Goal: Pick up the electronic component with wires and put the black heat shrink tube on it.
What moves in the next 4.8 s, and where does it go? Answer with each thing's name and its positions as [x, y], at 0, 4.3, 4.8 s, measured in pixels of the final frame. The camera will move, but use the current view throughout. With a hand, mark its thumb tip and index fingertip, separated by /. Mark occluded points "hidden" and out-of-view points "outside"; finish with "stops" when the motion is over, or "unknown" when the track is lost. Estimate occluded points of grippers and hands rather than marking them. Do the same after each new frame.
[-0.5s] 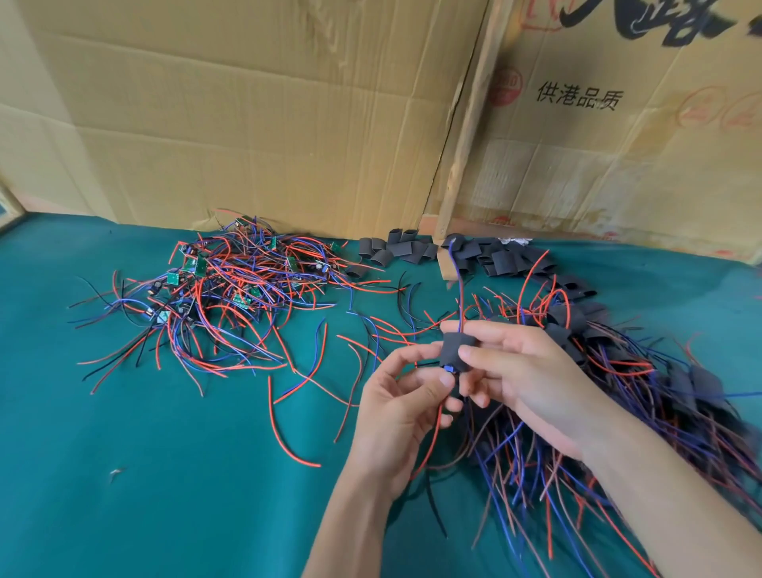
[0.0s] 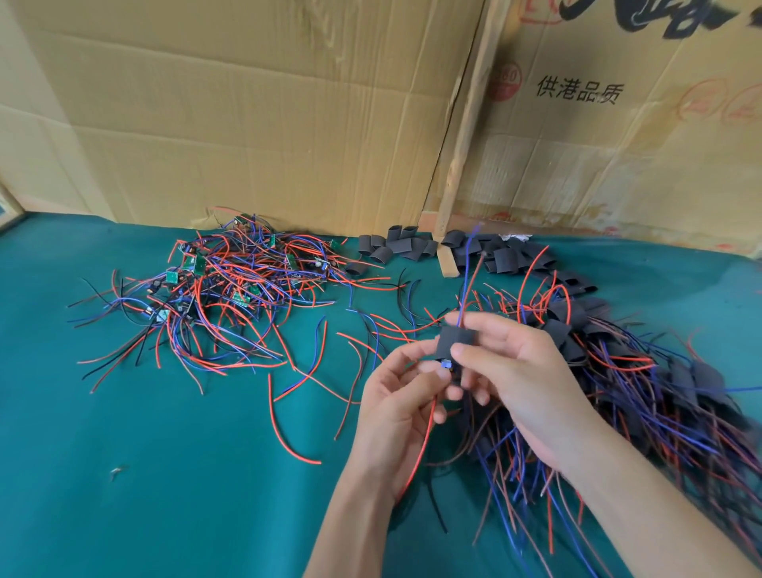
small circuit board with wires: [448, 364] [477, 402] [477, 402]
black heat shrink tube: [455, 344] [481, 384] [481, 384]
small circuit board with wires: hidden [337, 284] [418, 358]
left hand: [459, 382]/[449, 351] [413, 373]/[428, 362] [406, 343]/[427, 337]
right hand: [458, 351]/[447, 323] [339, 296]/[337, 291] [416, 369]/[409, 359]

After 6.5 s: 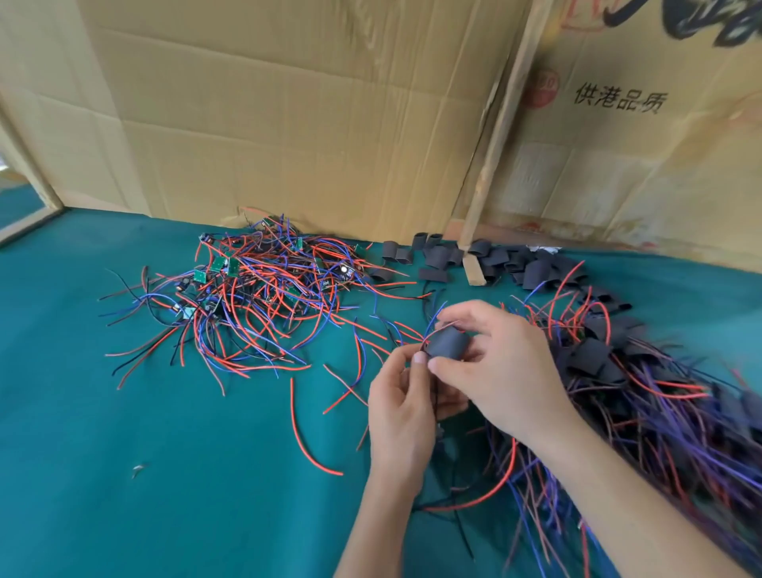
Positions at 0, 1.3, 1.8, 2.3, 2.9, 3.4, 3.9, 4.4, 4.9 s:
small circuit board with wires: [433, 387] [427, 448] [426, 402] [441, 397] [443, 387] [431, 381] [428, 372] [430, 371] [422, 378]
black heat shrink tube: [448, 343] [498, 305] [445, 357] [440, 362] [438, 363] [414, 359] [407, 355] [417, 342] [407, 353]
left hand: [421, 352]/[441, 360] [420, 349]/[439, 359] [423, 364]/[436, 359] [442, 391]/[471, 349] [435, 353]/[461, 351] [407, 345]/[435, 343] [393, 343]/[420, 338] [422, 356]/[435, 339] [395, 344]/[424, 319]
right hand: [433, 367]/[437, 325] [506, 305]/[526, 293] [447, 353]/[465, 316] [444, 346]/[446, 358] [435, 261]/[438, 273] [435, 322]/[443, 313] [426, 385]/[426, 370] [422, 390]/[433, 364] [416, 393]/[420, 361]

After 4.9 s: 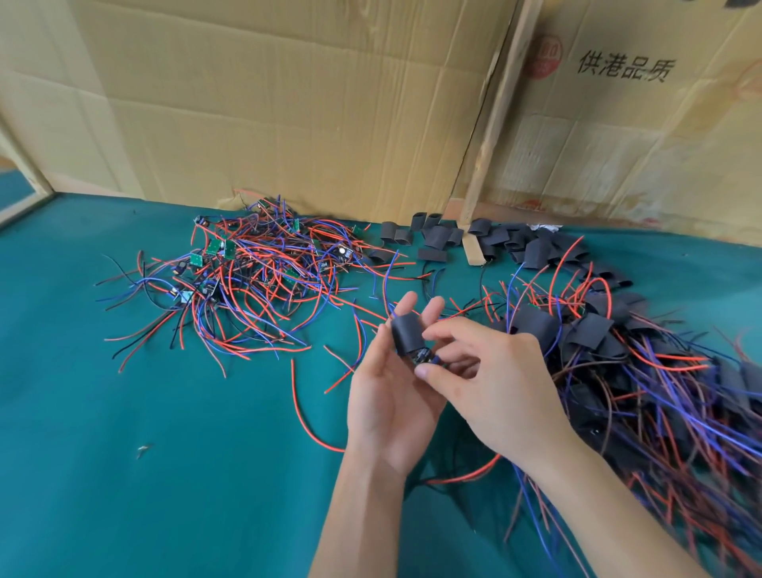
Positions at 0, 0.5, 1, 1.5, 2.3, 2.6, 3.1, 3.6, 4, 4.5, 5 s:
small circuit board with wires: [423, 355] [431, 345] [440, 340] [445, 333] [476, 373] stops
black heat shrink tube: [407, 333] [417, 327] [424, 324] [423, 326] [472, 358] stops
small circuit board with wires: hidden hidden hidden hidden hidden [308, 263] [332, 277] [371, 299] [420, 328] [419, 353] [420, 362]
black heat shrink tube: [432, 254] [432, 254] [432, 254] [432, 254] [432, 254] [432, 254] [432, 254] [432, 254] [432, 254] [425, 251] [423, 235]
left hand: [395, 322]/[424, 297] [416, 328]/[424, 289] [426, 321]/[435, 296] [421, 332]/[419, 316] [444, 362]/[460, 363] unknown
right hand: [417, 370]/[421, 339] [427, 353]/[427, 341] [442, 347]/[443, 342] [449, 346]/[457, 337] [429, 321]/[409, 316] unknown

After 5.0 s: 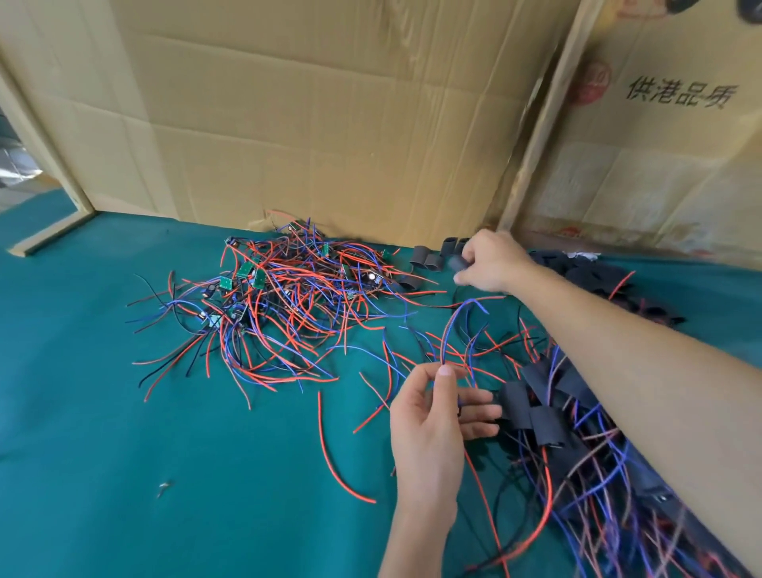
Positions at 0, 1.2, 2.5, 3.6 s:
small circuit board with wires: [458, 405] [474, 407] [499, 407] [493, 384]
black heat shrink tube: [457, 263] [560, 317] [535, 343] [519, 351]
left hand: [446, 367]/[464, 378] [461, 373]/[485, 382] [486, 390]/[509, 369] [501, 399]/[487, 379]
right hand: [455, 276]/[476, 273] [553, 318]/[560, 321] [521, 356]/[555, 347] [509, 357]/[507, 351]

